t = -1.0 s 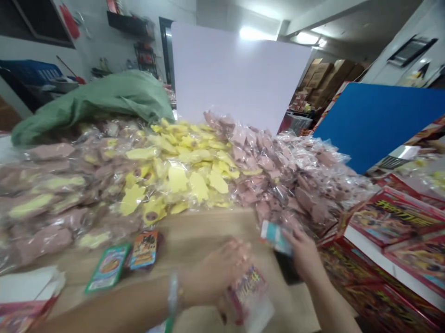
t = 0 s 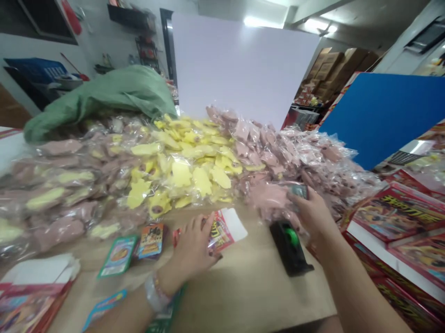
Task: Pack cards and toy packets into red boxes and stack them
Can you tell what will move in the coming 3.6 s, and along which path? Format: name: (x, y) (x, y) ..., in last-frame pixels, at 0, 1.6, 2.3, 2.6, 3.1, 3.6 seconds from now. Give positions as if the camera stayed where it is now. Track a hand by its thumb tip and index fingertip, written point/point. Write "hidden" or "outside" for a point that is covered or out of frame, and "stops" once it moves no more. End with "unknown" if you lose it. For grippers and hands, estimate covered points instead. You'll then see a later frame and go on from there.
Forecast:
red printed toy box: (212, 233) outside outside outside (269, 264) (278, 273)
right hand: (278, 195)/(277, 187) outside outside outside (301, 255)/(298, 259) (284, 276)/(286, 301)

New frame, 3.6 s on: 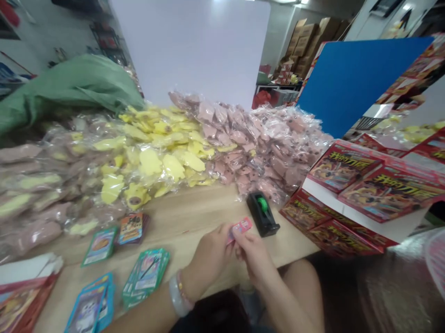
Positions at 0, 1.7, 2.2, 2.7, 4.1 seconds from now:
red printed toy box: (240, 230) (260, 192) (335, 165) (338, 173) (338, 173)
red printed toy box: (19, 303) hidden (311, 221) (286, 244) outside
right hand: (243, 230)/(245, 250) (263, 188)/(283, 184) (329, 153)/(352, 149) (339, 239)/(343, 189) (256, 331)/(241, 277)

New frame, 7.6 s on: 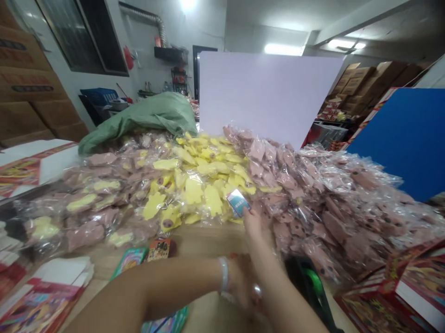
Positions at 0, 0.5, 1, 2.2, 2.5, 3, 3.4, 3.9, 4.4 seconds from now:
red printed toy box: (247, 287) (169, 218) (194, 200) (239, 292) (239, 309) outside outside outside outside
bunch of picture cards: hidden hidden (228, 190) (310, 306) outside hidden hidden hidden hidden
yellow toy packet: hidden hidden (228, 210) outside outside hidden hidden hidden hidden
left hand: (259, 315)/(271, 296) (166, 217)/(184, 215) (194, 195)/(206, 201) (236, 332)/(248, 261) outside/(250, 278) outside outside outside outside

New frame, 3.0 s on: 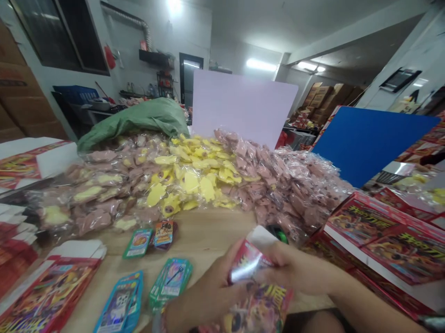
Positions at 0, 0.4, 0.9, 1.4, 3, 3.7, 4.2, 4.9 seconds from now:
red printed toy box: (259, 289) (272, 332) outside (262, 251) (267, 257) (308, 260) (355, 263) (421, 260)
red printed toy box: (49, 294) (49, 294) (49, 294) (49, 294) (49, 294) (57, 299) (158, 288) (329, 270)
left hand: (258, 288)/(248, 238) outside/(253, 302) outside/(234, 276) (252, 262)/(260, 251) (258, 268)/(261, 254) (86, 286)/(60, 257) unknown
right hand: (262, 269)/(263, 275) (282, 302)/(260, 283) (259, 312)/(240, 305) unknown

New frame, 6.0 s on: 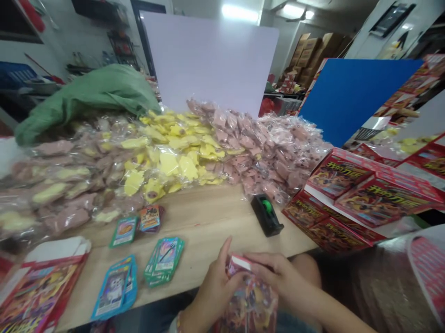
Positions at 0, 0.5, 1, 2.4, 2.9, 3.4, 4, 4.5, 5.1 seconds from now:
red printed toy box: (247, 301) (241, 290) (248, 238) (224, 233) (224, 233) (224, 233) (224, 233) (229, 222) (217, 212)
bunch of picture cards: hidden hidden hidden hidden (115, 285) (113, 286) (192, 231) (184, 164) (215, 180)
left hand: (244, 271)/(231, 237) (234, 266)/(243, 244) (239, 239)/(249, 228) unknown
right hand: (251, 264)/(237, 253) (275, 251)/(266, 229) (282, 219)/(279, 223) (163, 273)/(157, 260) (161, 270)/(160, 273) (163, 268)/(157, 271) (198, 217)/(195, 220) (188, 176)/(178, 170) (259, 208)/(258, 210)

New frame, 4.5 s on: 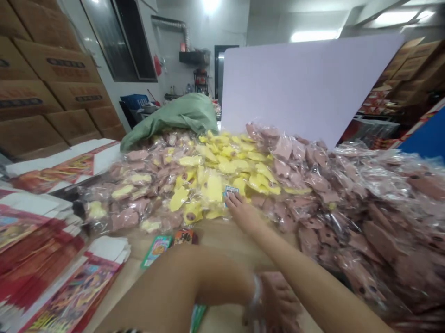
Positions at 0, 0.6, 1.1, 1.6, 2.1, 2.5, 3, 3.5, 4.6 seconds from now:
red printed toy box: (277, 301) (262, 281) (283, 306) outside hidden outside outside outside outside
bunch of picture cards: (231, 194) (270, 235) (353, 321) outside hidden hidden hidden hidden hidden
yellow toy packet: hidden (330, 324) outside hidden hidden hidden hidden hidden hidden
left hand: (272, 324)/(301, 332) (259, 318)/(269, 256) outside/(301, 287) outside/(302, 315) unknown
right hand: (233, 211)/(223, 199) (350, 326)/(344, 322) outside outside unknown

